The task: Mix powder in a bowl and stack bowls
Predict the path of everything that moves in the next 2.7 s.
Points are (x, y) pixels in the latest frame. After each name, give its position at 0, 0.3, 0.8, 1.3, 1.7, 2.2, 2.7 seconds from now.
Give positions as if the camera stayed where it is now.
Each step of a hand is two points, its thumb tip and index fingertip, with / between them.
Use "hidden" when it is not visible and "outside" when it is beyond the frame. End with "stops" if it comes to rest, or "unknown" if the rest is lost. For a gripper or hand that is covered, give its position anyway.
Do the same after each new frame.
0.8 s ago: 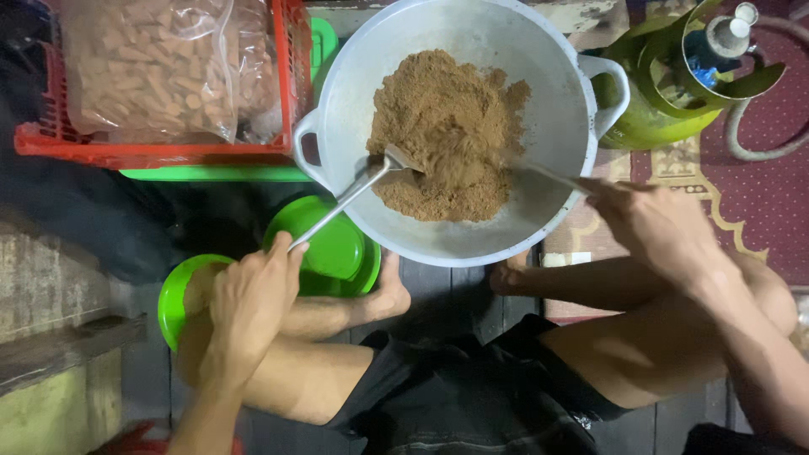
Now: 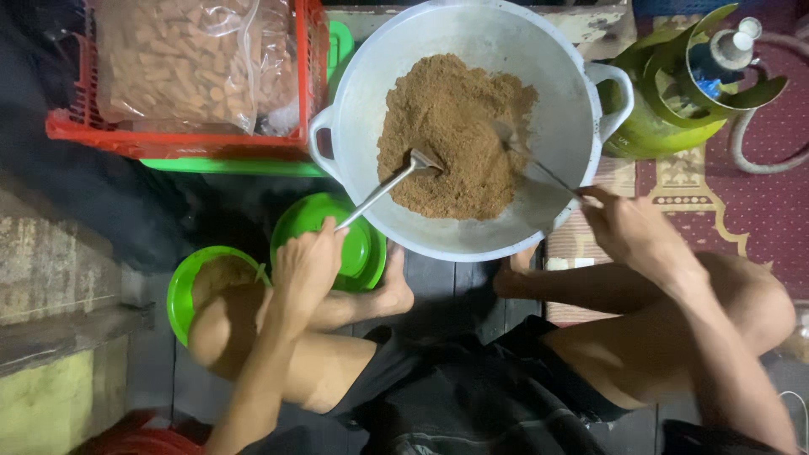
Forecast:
metal spatula: (391, 185) (365, 177) (427, 148) (458, 162) (455, 129) (466, 140) (485, 157)
long metal spoon: (541, 167) (570, 169) (483, 145) (458, 150) (458, 136) stops
left hand: (342, 233)/(326, 240) (318, 244)/(304, 252) (387, 238)/(386, 230) (405, 238)/(402, 237) (408, 236)/(406, 233) (415, 236)/(413, 236) (428, 243)/(423, 239)
right hand: (593, 208)/(584, 190) (615, 226)/(602, 194) (529, 230)/(525, 199) (515, 220)/(508, 196) (519, 213)/(510, 189) stops

